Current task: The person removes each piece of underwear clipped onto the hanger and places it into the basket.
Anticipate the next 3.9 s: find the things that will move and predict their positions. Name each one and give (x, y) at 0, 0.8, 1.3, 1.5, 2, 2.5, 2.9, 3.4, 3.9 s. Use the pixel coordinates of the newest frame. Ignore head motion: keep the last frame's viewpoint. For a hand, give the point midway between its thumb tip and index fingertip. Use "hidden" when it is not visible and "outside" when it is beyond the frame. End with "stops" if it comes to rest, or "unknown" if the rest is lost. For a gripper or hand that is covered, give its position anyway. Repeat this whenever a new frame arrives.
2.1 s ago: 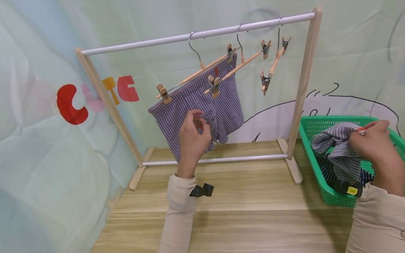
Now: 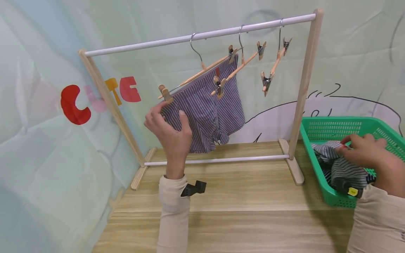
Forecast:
gray striped underwear: (342, 163) (344, 193) stops
left hand: (168, 108) (159, 105) (158, 97) (158, 95) (163, 89) (166, 88) stops
right hand: (332, 144) (307, 139) (300, 142) (298, 143) (292, 148) (291, 149) stops

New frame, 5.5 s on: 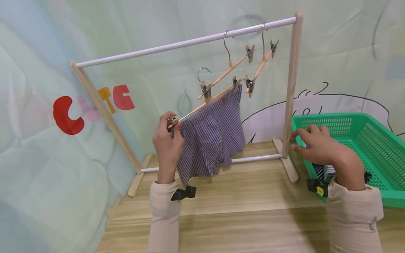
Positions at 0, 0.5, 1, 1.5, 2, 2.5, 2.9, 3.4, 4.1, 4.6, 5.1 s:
purple striped underwear: (210, 136) (215, 139) (217, 143) (218, 147) (218, 149) (219, 153) (221, 155) (223, 156) (227, 156) (236, 157) (238, 157)
wooden clip hanger: (208, 103) (218, 105) (223, 109) (226, 113) (226, 117) (231, 123) (234, 125) (237, 128) (241, 131) stops
left hand: (172, 117) (178, 119) (182, 121) (181, 123) (184, 125) (187, 127) (188, 128) stops
right hand: (282, 143) (281, 138) (274, 125) (272, 123) (273, 122) (271, 122) (269, 117) (268, 114) (267, 121) stops

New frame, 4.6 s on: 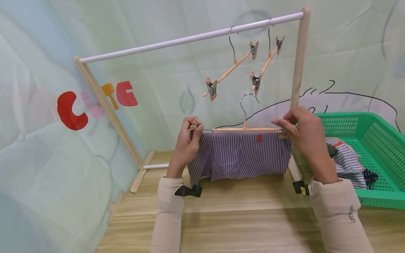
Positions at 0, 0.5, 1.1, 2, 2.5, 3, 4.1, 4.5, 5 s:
purple striped underwear: (239, 155) (241, 156) (243, 156) (244, 157) (244, 157) (244, 156) (230, 184) stops
right hand: (270, 122) (272, 120) (275, 118) (279, 116) (280, 116) (282, 115) (285, 116) stops

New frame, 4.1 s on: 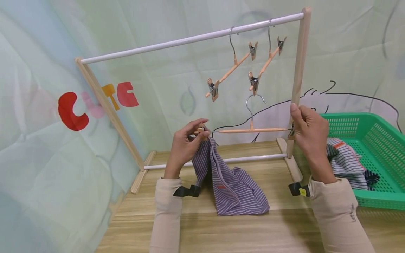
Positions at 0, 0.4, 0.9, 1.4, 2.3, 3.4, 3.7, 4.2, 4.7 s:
wooden clip hanger: (252, 130) (252, 131) (253, 131) (250, 132) (248, 134) stops
right hand: (286, 116) (287, 116) (287, 116) (284, 116) (278, 118) stops

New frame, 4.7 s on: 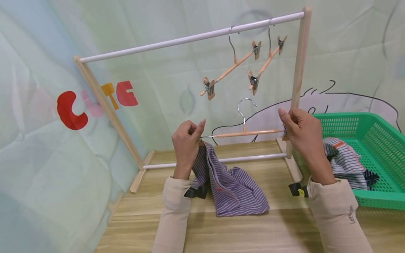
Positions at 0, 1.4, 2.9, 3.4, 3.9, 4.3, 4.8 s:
wooden clip hanger: (244, 134) (244, 132) (236, 131) (229, 124) (223, 120) (218, 118) (210, 115)
left hand: (195, 128) (190, 126) (181, 123) (171, 122) (164, 120) (158, 121) (148, 121)
right hand: (275, 119) (275, 117) (269, 116) (275, 110) stops

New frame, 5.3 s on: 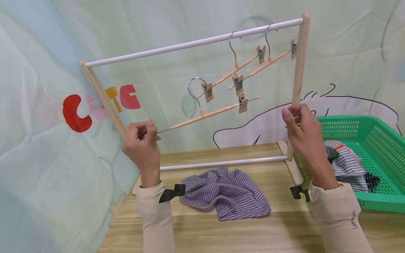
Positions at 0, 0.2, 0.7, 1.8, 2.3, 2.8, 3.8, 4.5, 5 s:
wooden clip hanger: (202, 117) (199, 116) (193, 117) (191, 118) (190, 117) (192, 117) (190, 106) (185, 87) (186, 75)
left hand: (143, 125) (139, 125) (134, 126) (134, 127) (135, 127) (138, 126) (137, 116) (131, 93) (135, 80)

